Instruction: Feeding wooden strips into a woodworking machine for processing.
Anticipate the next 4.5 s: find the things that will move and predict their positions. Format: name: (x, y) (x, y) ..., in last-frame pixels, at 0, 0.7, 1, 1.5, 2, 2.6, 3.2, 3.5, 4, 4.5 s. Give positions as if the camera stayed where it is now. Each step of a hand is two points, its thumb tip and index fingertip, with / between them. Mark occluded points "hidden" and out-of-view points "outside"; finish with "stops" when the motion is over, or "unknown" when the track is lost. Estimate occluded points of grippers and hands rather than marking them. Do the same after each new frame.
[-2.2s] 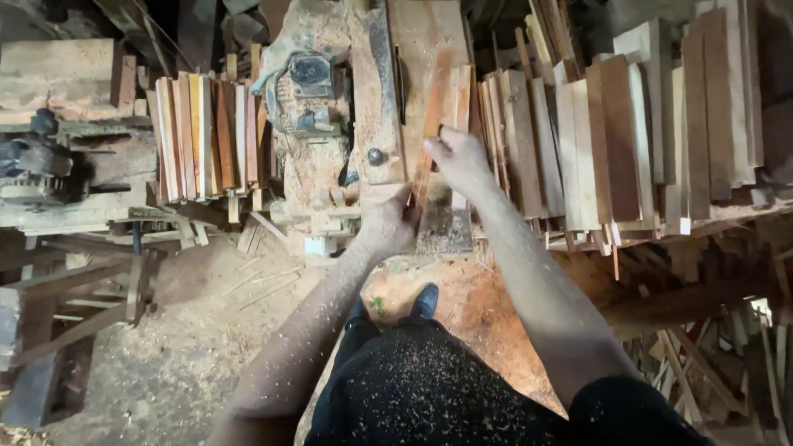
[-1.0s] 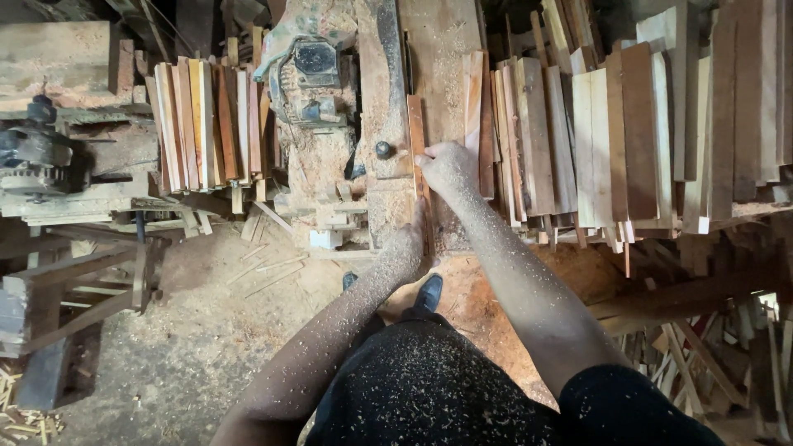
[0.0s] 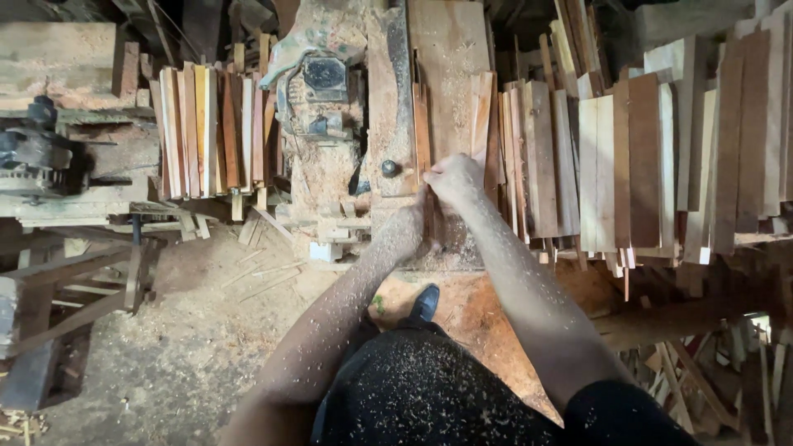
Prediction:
thin orange wooden strip: (423, 154) (421, 125) (420, 114) (424, 183) (450, 156) (453, 162) (448, 168) (448, 172) (440, 174) (440, 175)
pale pink wooden strip: (480, 139) (480, 139) (480, 139) (480, 139) (480, 139) (480, 139) (468, 163) (464, 169) (457, 172) hidden
tan and orange wooden strip: (492, 142) (492, 142) (492, 142) (492, 142) (492, 142) (492, 142) (486, 162) (490, 167) (492, 175) (471, 178)
left hand: (432, 247)/(427, 190) (429, 200)/(420, 167) (423, 175)/(425, 167) (435, 247)/(420, 236) (448, 207)/(448, 195) (469, 193)/(457, 197) (465, 217)/(444, 207) (471, 217)/(449, 205) (441, 216)/(430, 205) (447, 204)/(423, 202)
right hand: (422, 176)/(427, 172) (427, 150)/(428, 147) (426, 137)/(424, 136) (432, 218)/(427, 220) (467, 182)/(481, 180) (461, 190)/(461, 206) (465, 212)/(476, 214) (479, 218)/(480, 221) (473, 220)/(472, 223) (467, 221)/(469, 242)

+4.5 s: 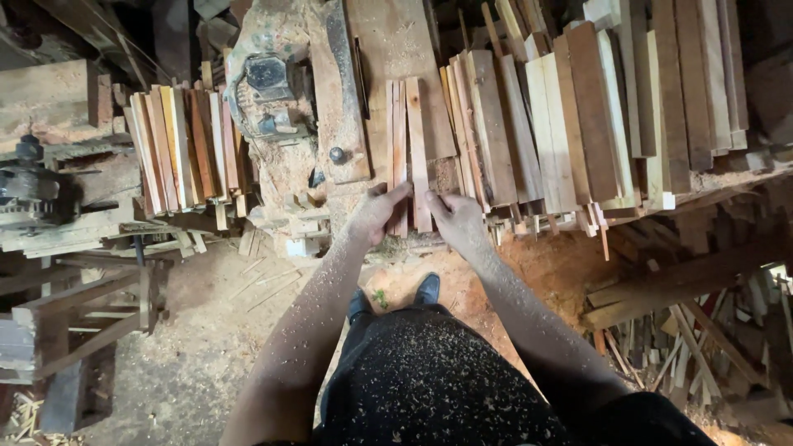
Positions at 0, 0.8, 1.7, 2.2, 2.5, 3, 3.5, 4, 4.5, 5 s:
thin orange wooden strip: (396, 156) (327, 143) (150, 133) (170, 141) (139, 145) hidden hidden hidden hidden hidden
tan and orange wooden strip: (419, 154) (347, 139) (169, 130) (191, 135) (156, 140) hidden hidden hidden hidden hidden
left hand: (408, 185)/(391, 187) (351, 201)/(343, 185) (181, 179)/(182, 173) (207, 194)/(182, 177) (198, 187)/(200, 170) (323, 185)/(333, 156) (481, 192)/(478, 161) (508, 184)/(495, 169) (478, 163)/(474, 175) (485, 163)/(486, 171)
right hand: (425, 197)/(432, 218) (352, 218)/(362, 199) (174, 180)/(192, 169) (205, 195)/(219, 180) (202, 184)/(216, 171) (318, 174)/(333, 145) (480, 168)/(488, 160) (508, 164)/(511, 170) (459, 182)/(474, 179) (476, 184)/(482, 177)

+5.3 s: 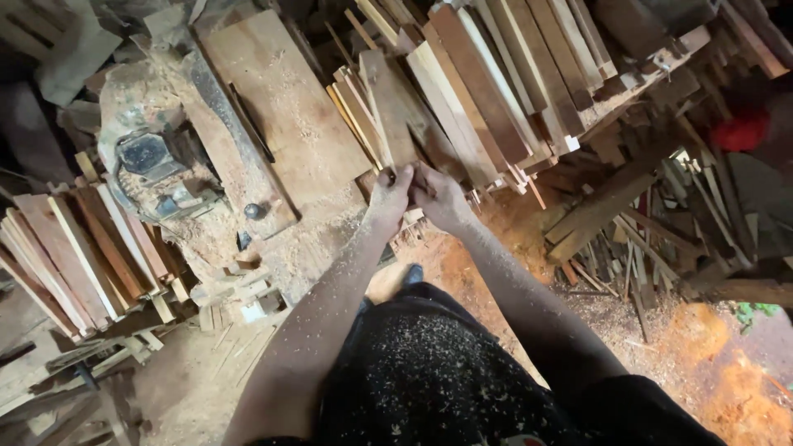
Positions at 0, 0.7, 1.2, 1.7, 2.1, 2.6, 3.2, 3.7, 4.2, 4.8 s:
gray-brown wooden plank: (390, 119) (406, 124) (406, 124) (406, 124) hidden hidden hidden hidden hidden hidden
bunch of tan and brown planks: (549, 52) (549, 52) (550, 2) (531, 31) (443, 73) (443, 79) (443, 79) hidden hidden hidden
brown plank with pale edge: hidden hidden hidden (558, 4) (558, 4) outside outside (449, 67) stops
wide pink wooden board: hidden hidden hidden hidden hidden hidden outside outside outside (588, 4)
left hand: (415, 162)/(410, 167) (487, 112)/(473, 116) (556, 69)/(524, 72) (551, 92)/(511, 94) (472, 129)/(432, 132) (533, 78)/(508, 67) (585, 47)/(536, 64) (480, 115)/(456, 92) (573, 58)/(542, 50) (564, 60)/(527, 68)
right hand: (408, 188)/(407, 179) (484, 141)/(480, 127) (574, 89)/(585, 67) (540, 101)/(552, 95) (457, 151)/(464, 125) (542, 70)/(564, 48) (549, 78)/(550, 95) (493, 160)/(497, 151) (537, 62)/(557, 50) (585, 67)/(589, 64)

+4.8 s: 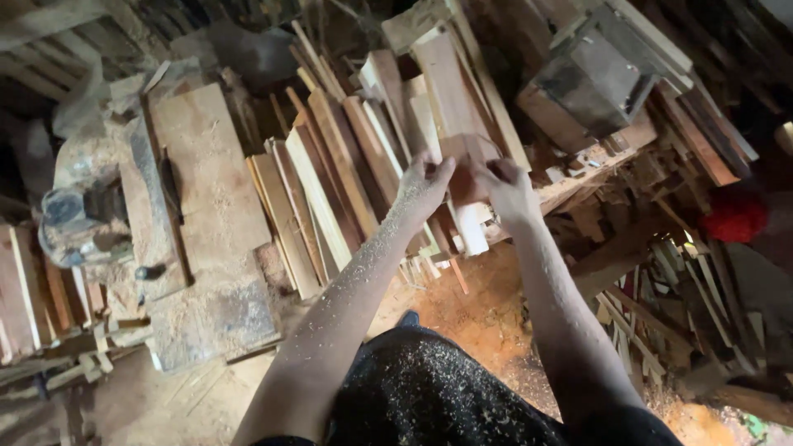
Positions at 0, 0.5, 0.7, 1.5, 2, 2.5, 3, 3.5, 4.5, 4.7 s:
wide pink wooden board: (455, 116) (348, 202) (296, 234) (218, 286) (199, 287) (191, 285) (226, 257) (246, 233) (179, 204) (190, 199)
left hand: (452, 160)/(432, 159) (374, 256)/(363, 230) (323, 286)/(317, 261) (240, 319)/(239, 305) (245, 328)/(235, 310) (250, 339)/(226, 305) (291, 314)/(266, 277) (302, 271)/(285, 240) (225, 265)/(214, 229) (231, 257)/(230, 226)
right hand: (470, 170)/(482, 165) (366, 236)/(373, 232) (319, 233)/(328, 224) (254, 266)/(264, 250) (198, 297)/(239, 269) (192, 293)/(240, 272) (190, 279)/(236, 258) (190, 260)/(237, 237) (220, 224)/(226, 218) (226, 223)/(236, 219)

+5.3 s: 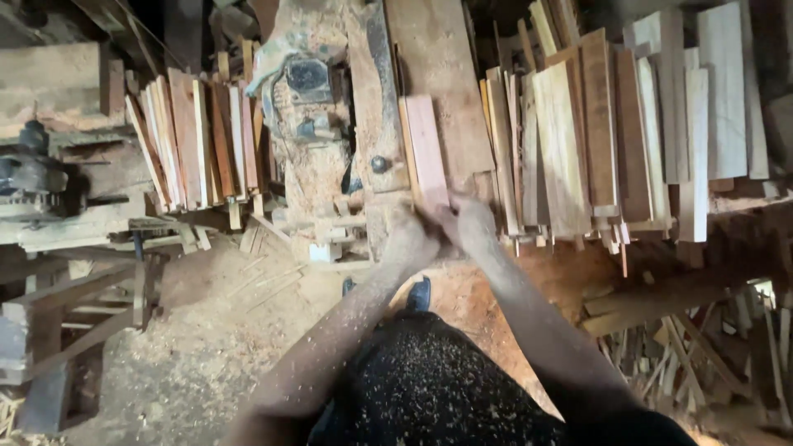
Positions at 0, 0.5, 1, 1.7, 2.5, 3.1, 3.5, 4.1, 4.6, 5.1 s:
wide pink wooden board: (426, 171) (454, 149) (430, 201) (430, 188) (429, 173) (426, 152) (422, 131) (455, 194) (507, 160) (442, 205)
left hand: (442, 228)/(413, 213) (426, 185)/(411, 160) (429, 234)/(421, 227) (442, 267)/(414, 205) (429, 203)/(418, 189) (430, 217)/(415, 171) (443, 202)/(419, 150) (455, 228)/(445, 203) (496, 192)/(488, 182) (446, 225)/(428, 212)
right hand: (429, 210)/(437, 207) (445, 172)/(456, 181) (424, 176)/(438, 176) (422, 166)/(432, 163) (427, 187)/(434, 188) (419, 165)/(433, 165) (413, 146)/(427, 142) (451, 198)/(470, 191) (507, 167)/(520, 153) (432, 208)/(448, 200)

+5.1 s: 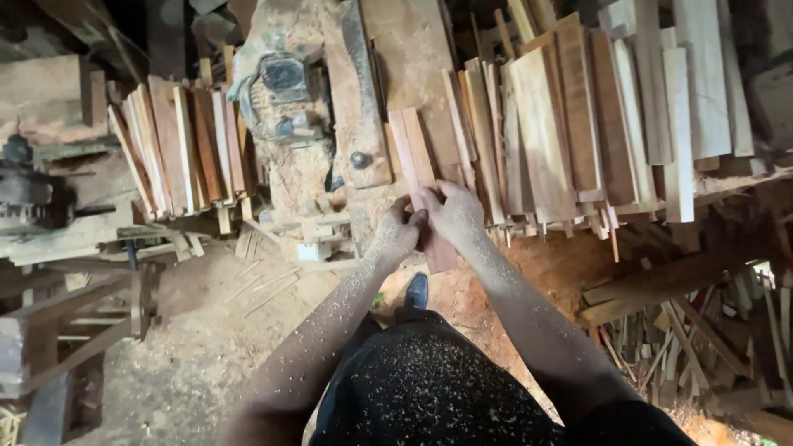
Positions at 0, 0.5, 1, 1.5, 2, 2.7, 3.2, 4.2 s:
wide pink wooden board: (423, 188) (409, 186) (406, 173) (404, 159) (402, 142) (398, 118) (392, 102) (425, 130)
left hand: (426, 208)/(409, 196) (416, 232)/(402, 212) (411, 230)/(402, 204) (425, 248)/(400, 190) (416, 231)/(399, 183) (406, 203)/(395, 154) (400, 180)/(394, 138) (398, 177)/(383, 159)
right hand: (412, 191)/(429, 184) (381, 182)/(413, 174) (382, 171)/(410, 170) (380, 160)/(406, 160) (379, 139)/(404, 141) (399, 145)/(409, 140) (394, 127)/(403, 123) (404, 156)/(423, 164)

